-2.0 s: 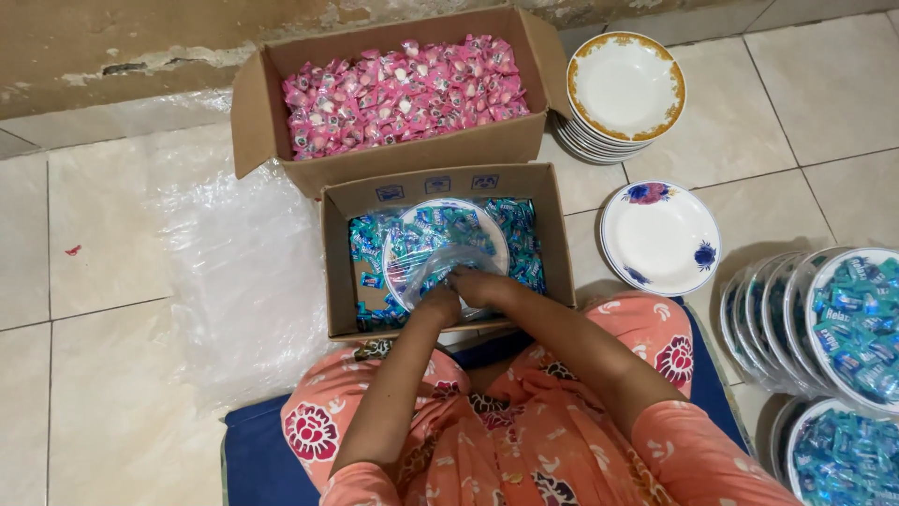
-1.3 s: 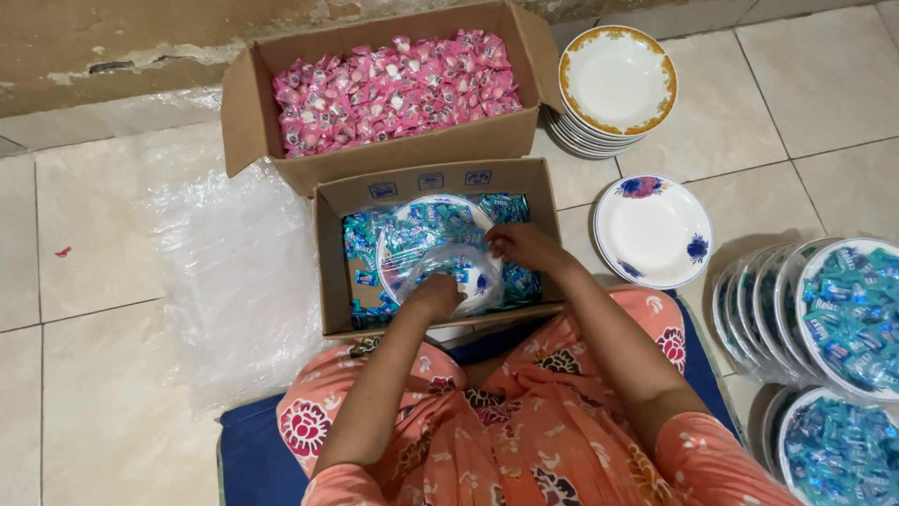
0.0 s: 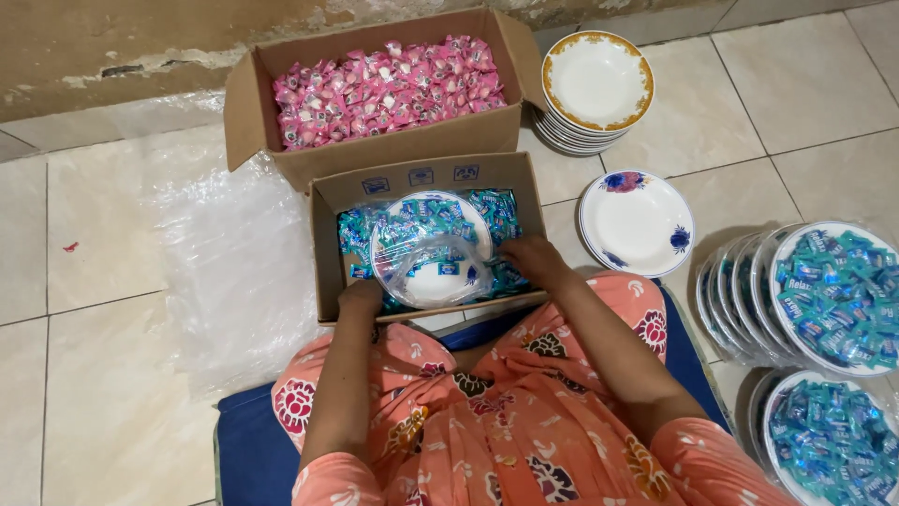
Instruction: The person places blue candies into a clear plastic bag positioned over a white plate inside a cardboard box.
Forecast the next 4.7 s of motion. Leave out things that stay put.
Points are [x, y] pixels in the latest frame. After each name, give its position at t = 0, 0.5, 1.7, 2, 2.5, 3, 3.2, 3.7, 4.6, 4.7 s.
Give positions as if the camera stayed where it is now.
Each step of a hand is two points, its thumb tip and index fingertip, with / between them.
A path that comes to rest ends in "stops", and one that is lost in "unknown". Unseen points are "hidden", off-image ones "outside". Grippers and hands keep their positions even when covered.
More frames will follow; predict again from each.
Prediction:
left hand: [373, 289]/[374, 297] [359, 285]/[364, 275] [378, 291]/[374, 289] [382, 304]/[380, 299] [369, 301]/[371, 299] [363, 290]/[364, 291] [364, 283]/[368, 273] [402, 291]/[404, 260] [351, 254]/[349, 225] [353, 253]/[350, 221]
right hand: [505, 255]/[499, 252] [504, 241]/[505, 238] [502, 254]/[501, 248] [502, 299]/[495, 285] [497, 299]/[502, 290] [504, 263]/[507, 265] [509, 281]/[511, 282] [497, 250]/[493, 237] [487, 226]/[480, 207] [479, 226]/[477, 199]

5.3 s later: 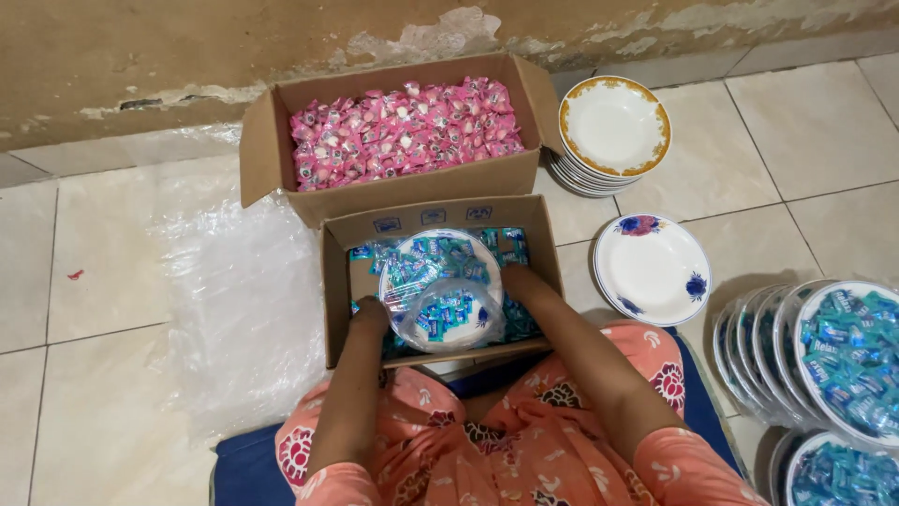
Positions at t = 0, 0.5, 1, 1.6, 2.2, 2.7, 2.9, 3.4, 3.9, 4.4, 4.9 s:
left hand: [376, 302]/[367, 296] [377, 322]/[373, 316] [378, 318]/[374, 312] [439, 308]/[432, 301] [405, 294]/[404, 284] [394, 351]/[392, 340] [381, 345]/[380, 338] [380, 345]/[379, 338] [388, 340]/[394, 334] [379, 324]/[387, 310] [395, 314]/[400, 299]
right hand: [501, 285]/[502, 283] [513, 320]/[512, 314] [513, 304]/[517, 301] [504, 283]/[506, 277] [473, 306]/[461, 294] [507, 341]/[507, 318] [514, 328]/[509, 315] [515, 294]/[507, 280] [514, 296]/[503, 273] [511, 289]/[504, 262] [501, 285]/[500, 273]

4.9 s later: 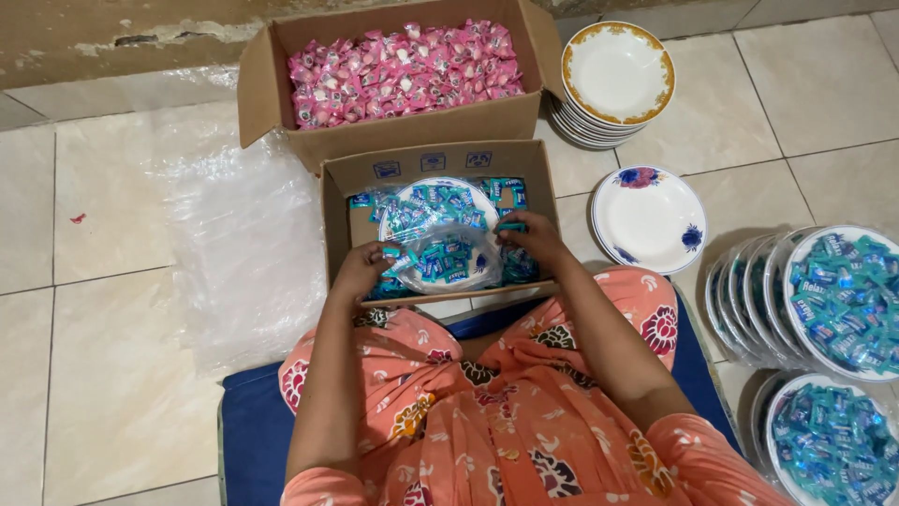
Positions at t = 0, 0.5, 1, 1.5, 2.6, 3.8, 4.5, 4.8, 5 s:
handful of blue candies: [392, 254] [442, 253] hidden hidden hidden hidden hidden hidden hidden
handful of blue candies: [511, 228] [462, 252] hidden hidden hidden hidden hidden hidden hidden
left hand: [392, 262]/[397, 247] [442, 262]/[444, 245] [395, 291]/[390, 276] [380, 293]/[381, 286] [434, 272]/[437, 251] [391, 300]/[387, 283] [384, 273]/[376, 268] [419, 268]/[416, 268] [450, 269]/[440, 261]
right hand: [497, 233]/[496, 222] [464, 256]/[454, 238] [502, 283]/[502, 267] [514, 267]/[509, 261] [496, 244]/[493, 231] [516, 275]/[501, 263] [502, 237]/[505, 219] [499, 230]/[507, 216] [488, 242]/[497, 224]

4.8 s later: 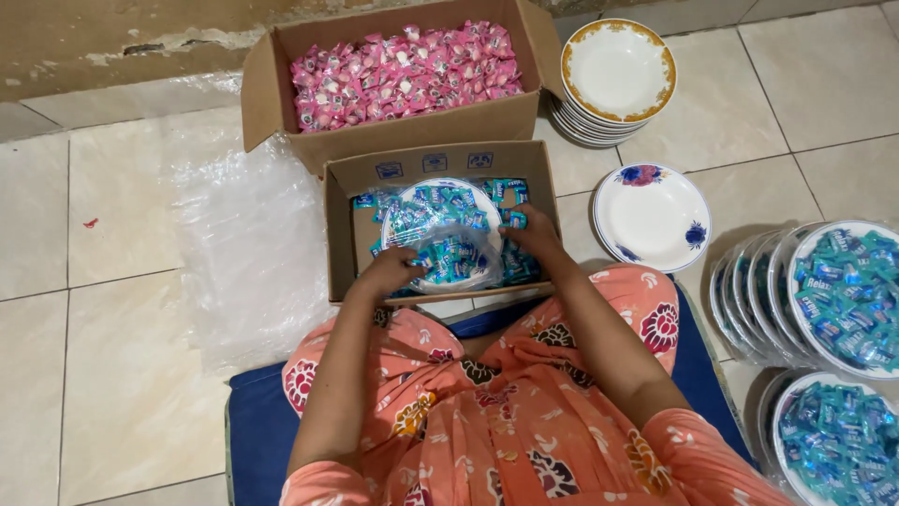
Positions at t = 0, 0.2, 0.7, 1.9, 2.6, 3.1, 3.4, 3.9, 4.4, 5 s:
handful of blue candies: [514, 221] [507, 228] [474, 245] hidden hidden hidden hidden hidden hidden hidden
left hand: [419, 269]/[416, 269] [451, 269]/[442, 261] [414, 245]/[416, 240] [376, 269]/[376, 272] [422, 262]/[430, 241] [422, 266]/[434, 257] stops
right hand: [498, 230]/[507, 216] [488, 242]/[496, 224] [477, 245]/[465, 231] [498, 244]/[495, 236] [452, 275]/[443, 256] [436, 273]/[438, 257] [450, 287]/[453, 288] [445, 273]/[437, 262] [435, 278]/[434, 279] [454, 272]/[447, 268]

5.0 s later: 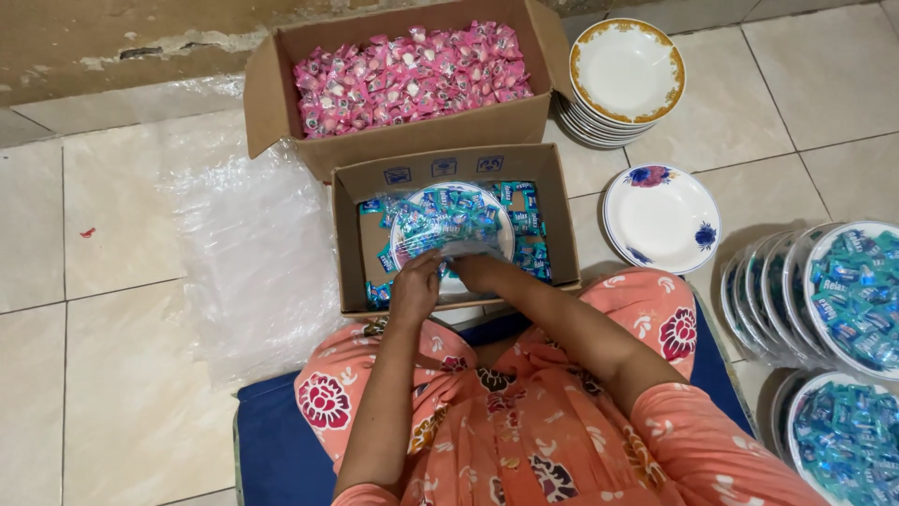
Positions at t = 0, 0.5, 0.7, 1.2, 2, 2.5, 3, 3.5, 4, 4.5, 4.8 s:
left hand: [432, 272]/[444, 259] [433, 275]/[445, 260] [434, 274]/[446, 261] [400, 259]/[390, 242] [394, 298]/[393, 291] [378, 270]/[383, 267] [375, 264]/[375, 259] [444, 274]/[449, 266] [417, 263]/[428, 249] [403, 316]/[386, 280] [392, 309]/[390, 290]
right hand: [462, 277]/[454, 272] [462, 275]/[455, 259] [452, 282]/[441, 269] [471, 253]/[462, 256] [519, 280]/[511, 266] [520, 251]/[515, 248] [518, 255]/[523, 256] [522, 254]/[513, 237] [480, 268]/[462, 239] [505, 302]/[505, 284] [515, 289]/[514, 282]

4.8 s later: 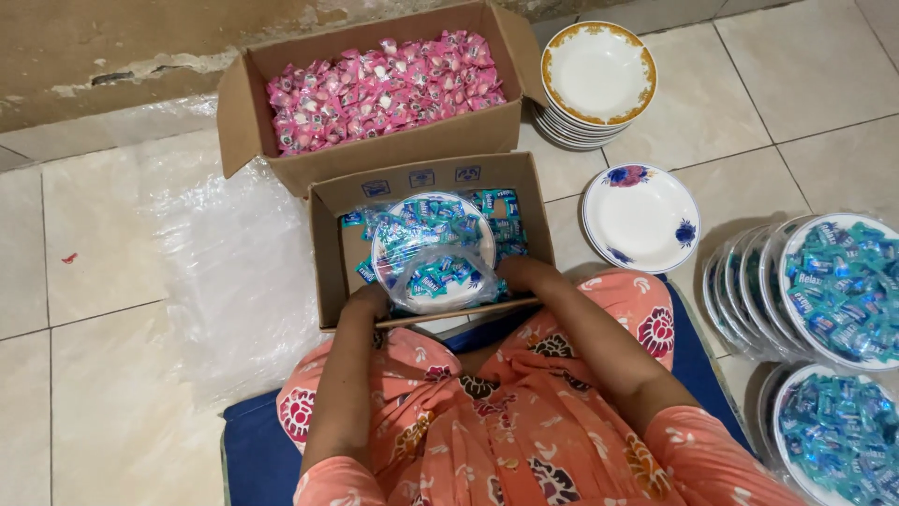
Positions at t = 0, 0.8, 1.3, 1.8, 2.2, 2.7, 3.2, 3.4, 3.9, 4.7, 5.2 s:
handful of blue candies: hidden hidden [378, 291] [380, 287] [412, 290] hidden hidden hidden hidden hidden hidden
left hand: [381, 319]/[379, 301] [398, 311]/[387, 305] [388, 295]/[390, 285] [383, 294]/[391, 279] [422, 295]/[429, 283] [408, 270]/[418, 262] [405, 310]/[391, 298] [398, 319]/[394, 302] [397, 316]/[397, 305] [382, 312]/[384, 298] [376, 283]/[378, 272]
right hand: [503, 295]/[502, 287] [506, 244]/[497, 228] [500, 240]/[499, 239] [473, 273]/[461, 256] [495, 248]/[485, 241] [506, 229]/[505, 201] [514, 294]/[511, 274] [503, 300]/[511, 273] [504, 261]/[506, 254] [494, 238]/[496, 232] [503, 234]/[495, 224]

